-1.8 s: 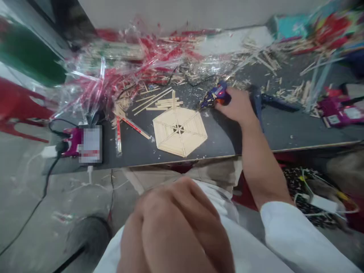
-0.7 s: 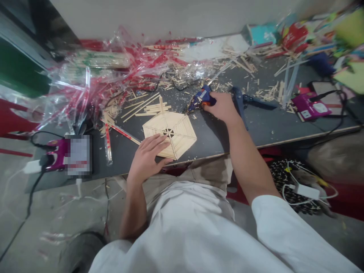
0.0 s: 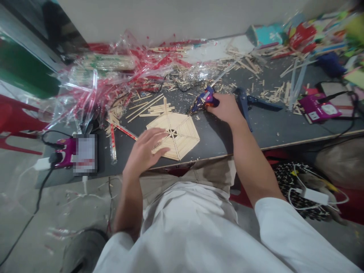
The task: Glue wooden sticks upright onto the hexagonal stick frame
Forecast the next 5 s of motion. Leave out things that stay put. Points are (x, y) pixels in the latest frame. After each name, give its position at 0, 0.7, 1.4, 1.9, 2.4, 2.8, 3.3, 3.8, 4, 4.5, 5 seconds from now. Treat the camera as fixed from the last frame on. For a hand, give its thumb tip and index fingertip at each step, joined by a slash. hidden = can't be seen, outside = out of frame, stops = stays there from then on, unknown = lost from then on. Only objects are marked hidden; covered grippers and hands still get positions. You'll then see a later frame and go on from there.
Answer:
short wooden stick: hidden hidden hidden hidden hidden hidden hidden hidden hidden (140, 101) (139, 92)
left hand: (170, 147)/(171, 134) (168, 121)/(165, 96) (159, 112)/(165, 96) (162, 114)/(163, 94) (160, 115)/(160, 92) (156, 115)/(157, 100) (148, 115)/(151, 114) (146, 115)/(148, 117) (145, 114)/(147, 115) (141, 109)/(144, 104) (135, 101)/(137, 92)

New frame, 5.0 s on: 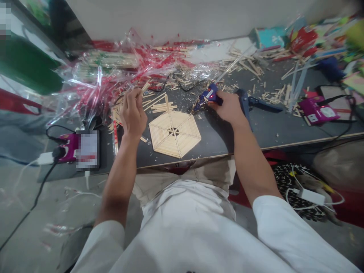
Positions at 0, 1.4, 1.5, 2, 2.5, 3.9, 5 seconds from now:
blue hot glue gun: (209, 96) (220, 90) stops
short wooden stick: (143, 89) (179, 111) (180, 111) (178, 111) (205, 96) (204, 92) (193, 109)
left hand: (139, 98)/(141, 90) (171, 115)/(171, 113) (171, 115)/(172, 114) (172, 117)/(175, 115) (165, 113)/(165, 115) (163, 112)/(166, 116) (168, 117)/(162, 126)
right hand: (209, 104)/(210, 102) (196, 104)/(197, 99) (186, 113)/(187, 106) (180, 109)/(179, 107) (207, 85)/(207, 84) (211, 84)/(206, 90) (191, 104)/(191, 100)

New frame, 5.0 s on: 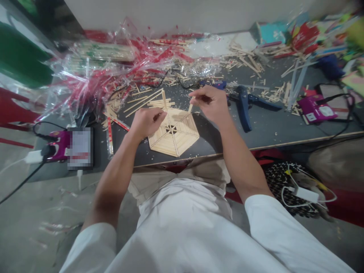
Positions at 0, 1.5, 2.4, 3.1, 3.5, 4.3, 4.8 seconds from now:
short wooden stick: (191, 106) (191, 107) (191, 106) (191, 105) (191, 103) (195, 114) (185, 120)
right hand: (189, 101)/(189, 97) (188, 104)/(189, 100) (189, 103)/(188, 101) (189, 104)/(189, 97) (204, 87)/(200, 92) (197, 101)/(195, 101) (191, 123)/(184, 118)

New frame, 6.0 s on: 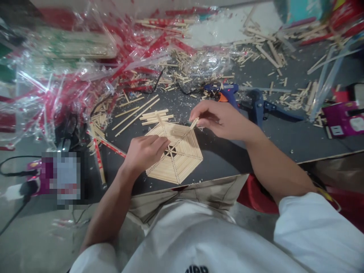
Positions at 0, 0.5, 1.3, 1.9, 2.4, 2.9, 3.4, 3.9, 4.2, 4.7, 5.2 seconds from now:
right hand: (196, 123)/(194, 123) (197, 126)/(194, 123) (192, 130)/(193, 125) (189, 127)/(187, 122) (191, 130)/(190, 124) (194, 132)/(190, 127) (193, 134)/(189, 126) (191, 134)/(188, 126) (191, 134)/(188, 126) (190, 132)/(188, 126) (189, 132)/(186, 128)

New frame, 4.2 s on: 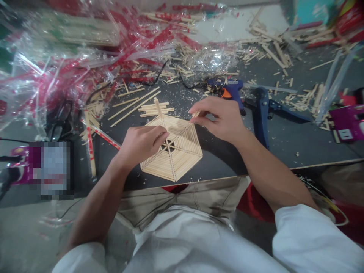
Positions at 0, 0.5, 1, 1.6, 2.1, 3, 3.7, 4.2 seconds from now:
right hand: (191, 124)/(188, 116) (190, 123)/(188, 116) (188, 122)/(186, 119) (190, 122)/(189, 115) (194, 122)/(190, 106) (216, 107)/(198, 110) (210, 111)/(197, 112) (209, 110)/(197, 113)

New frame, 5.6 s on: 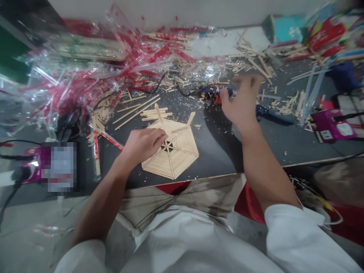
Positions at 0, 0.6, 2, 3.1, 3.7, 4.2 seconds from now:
hexagonal wooden stick frame: (168, 148) (169, 148) (167, 148) (167, 146) (164, 130) (158, 121)
small bunch of wooden sticks: hidden hidden (152, 114) (146, 108) (125, 114) (137, 142)
left hand: (165, 136)/(164, 138) (165, 137)/(163, 138) (141, 122)/(147, 119) (138, 116)/(141, 116) (124, 126)/(122, 130) (140, 149)/(139, 162)

